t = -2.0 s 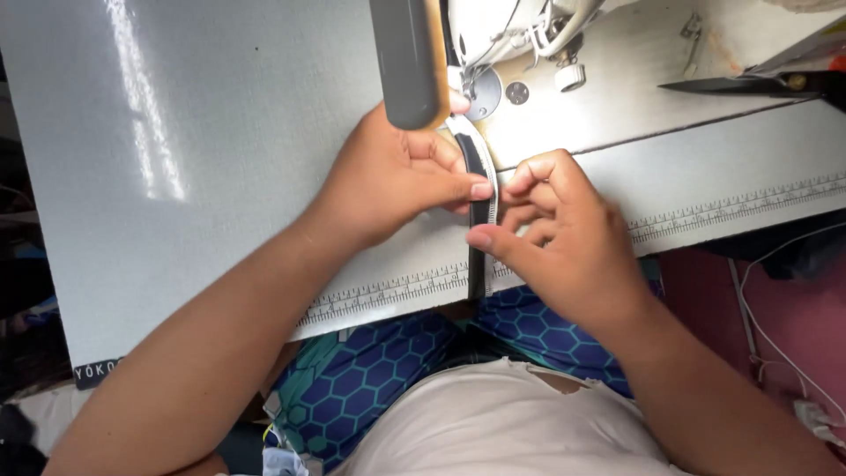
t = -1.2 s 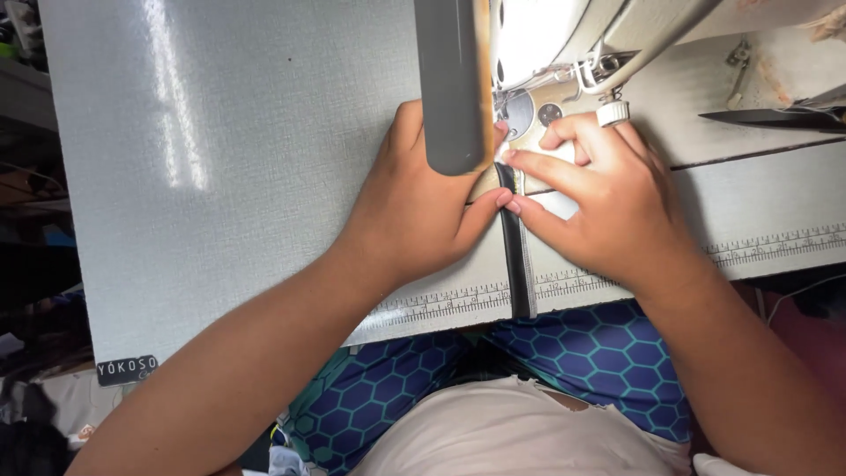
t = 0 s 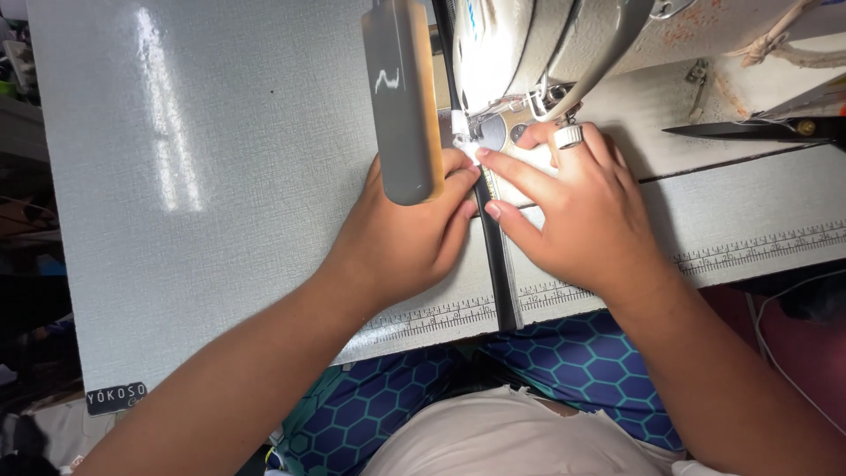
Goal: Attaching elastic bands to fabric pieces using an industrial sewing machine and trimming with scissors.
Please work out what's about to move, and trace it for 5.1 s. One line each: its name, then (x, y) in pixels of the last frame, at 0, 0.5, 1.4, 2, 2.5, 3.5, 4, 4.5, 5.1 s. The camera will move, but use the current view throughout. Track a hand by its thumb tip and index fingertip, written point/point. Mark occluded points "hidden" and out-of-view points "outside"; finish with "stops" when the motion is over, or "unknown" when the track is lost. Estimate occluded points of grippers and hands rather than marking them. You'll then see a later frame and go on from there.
left hand: (465, 196)/(471, 179) (478, 214)/(468, 155) (475, 220)/(462, 250) (513, 270)/(483, 271) (504, 254)/(476, 276) (485, 251)/(478, 271) stops
right hand: (497, 201)/(486, 157) (492, 203)/(485, 166) (508, 199)/(480, 174) (539, 200)/(481, 170) (536, 200)/(479, 178) stops

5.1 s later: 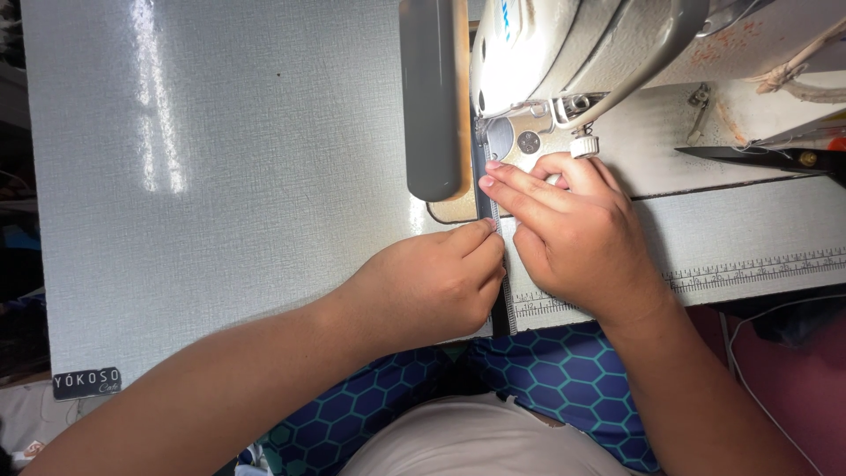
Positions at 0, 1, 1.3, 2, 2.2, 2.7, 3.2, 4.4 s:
long black elastic strip with white fabric joins: (486, 205) (502, 216) (499, 205) (481, 219) (490, 218) (482, 216) (493, 214) (493, 213)
left hand: (485, 255)/(475, 270) (515, 273)/(481, 260) (492, 251)/(480, 265) (451, 217)/(455, 237) (441, 210)/(440, 223) (481, 192)/(465, 144) (470, 205)/(450, 187) (469, 208)/(479, 168)
right hand: (532, 209)/(482, 181) (522, 203)/(484, 174) (536, 203)/(491, 168) (504, 219)/(513, 231) (505, 266)/(512, 273) (507, 266)/(499, 244) (548, 187)/(528, 172) (498, 201)/(497, 181)

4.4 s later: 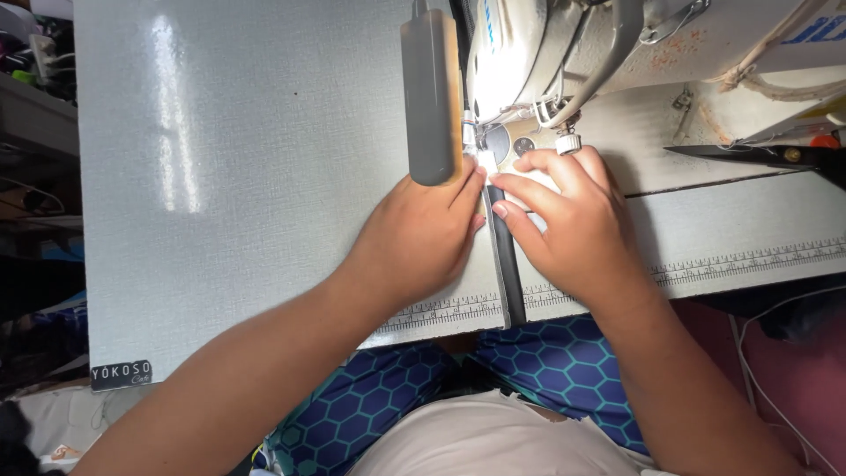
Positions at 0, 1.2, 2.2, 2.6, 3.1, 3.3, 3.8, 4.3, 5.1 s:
long black elastic strip with white fabric joins: (496, 212) (525, 217) (482, 216) (486, 212) (485, 210) (484, 208) (489, 213) (487, 202) (485, 211)
left hand: (473, 207)/(482, 171) (459, 190)/(466, 210) (474, 186)/(459, 183) (480, 189)/(467, 158) (475, 194)/(466, 176) (476, 204)/(461, 205) (497, 257)/(476, 287) (505, 255)/(489, 270) (511, 280)/(489, 275)
right hand: (501, 200)/(499, 181) (532, 197)/(528, 172) (499, 194)/(489, 156) (516, 182)/(512, 133) (533, 199)/(486, 189) (531, 201)/(484, 190) (517, 203)/(485, 202) (508, 201)/(480, 198) (512, 201)/(478, 198)

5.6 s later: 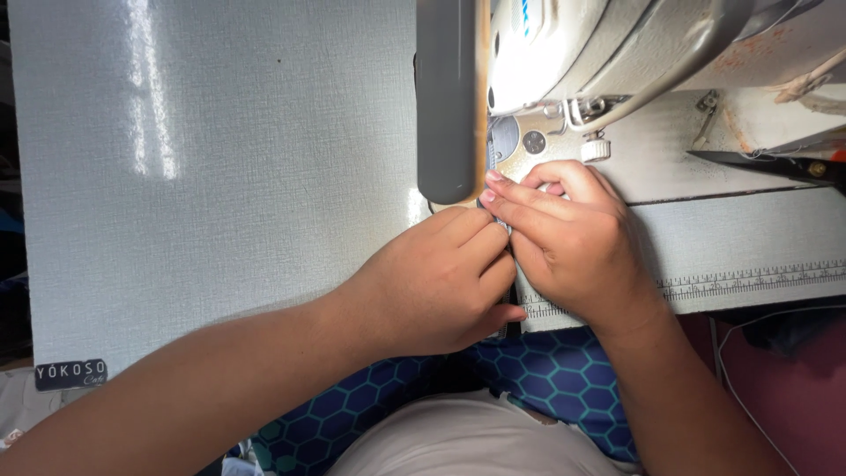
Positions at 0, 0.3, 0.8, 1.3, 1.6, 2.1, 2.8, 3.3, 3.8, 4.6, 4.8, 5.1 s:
long black elastic strip with white fabric joins: (488, 208) (488, 211) (472, 227) (484, 228) (483, 223) (482, 220) (488, 213) (490, 212) (487, 238) (489, 217) (490, 211) (490, 210)
left hand: (524, 304)/(498, 269) (502, 295)/(493, 287) (512, 320)/(481, 331) (467, 261)/(458, 295) (494, 269)/(444, 281) (507, 298)/(456, 294) (501, 269)/(466, 275) (519, 307)/(469, 260) (518, 346)/(490, 342) (505, 271)/(484, 279) (504, 270)/(503, 250) (495, 265)/(499, 257)
right hand: (518, 201)/(482, 192) (521, 202)/(480, 188) (509, 220)/(482, 215) (522, 213)/(488, 217) (514, 217)/(485, 221) (504, 218)/(483, 219) (521, 206)/(488, 201) (530, 211)/(489, 193) (520, 201)/(487, 202) (521, 200)/(488, 195) stops

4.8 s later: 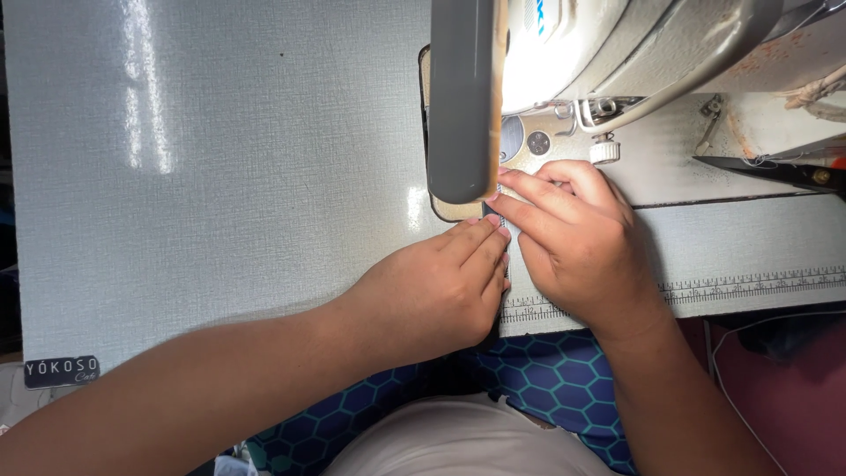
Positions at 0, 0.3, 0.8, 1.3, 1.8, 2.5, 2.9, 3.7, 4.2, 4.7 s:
long black elastic strip with white fabric joins: (492, 212) (492, 211) (490, 215) (496, 201) (499, 147) outside (426, 42) (293, 165) (338, 245) (336, 261)
black tailor's scissors: (816, 176) (816, 176) (816, 176) (816, 176) (816, 176) (816, 176) (816, 176) (808, 200) (787, 244) (632, 354)
left hand: (505, 272)/(504, 251) (496, 266)/(500, 258) (487, 259)/(471, 299) (510, 272)/(504, 228) (516, 302)/(507, 229) (493, 184)/(480, 89) (476, 153)/(388, 124) (338, 372)/(326, 362) (423, 426)/(415, 422) (414, 383)/(422, 402)
right hand: (521, 201)/(490, 195) (522, 202)/(490, 194) (525, 201)/(487, 193) (533, 208)/(495, 193) (532, 217)/(498, 172) (543, 203)/(520, 160) outside/(820, 184) (838, 272)/(838, 238) (793, 324)/(806, 250) (692, 388)/(662, 315)

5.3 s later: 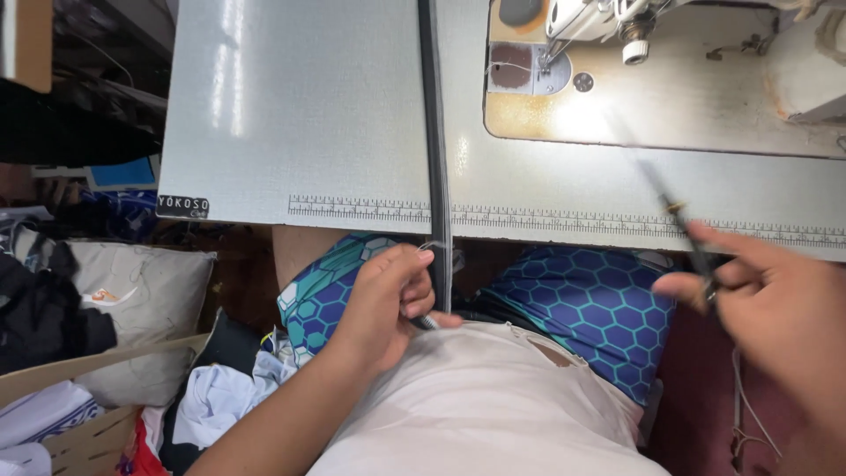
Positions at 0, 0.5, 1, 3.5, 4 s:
long black elastic strip with white fabric joins: (435, 145) (474, 184) (534, 221) (536, 229) (430, 224)
black tailor's scissors: (675, 212) (820, 114) stops
left hand: (433, 254)/(413, 277) (490, 419)/(420, 433) (306, 420)/(317, 428) unknown
right hand: (655, 281)/(689, 220) (706, 191)/(709, 122) (478, 328)/(469, 332) (591, 250)/(610, 256) (612, 295)/(619, 270)

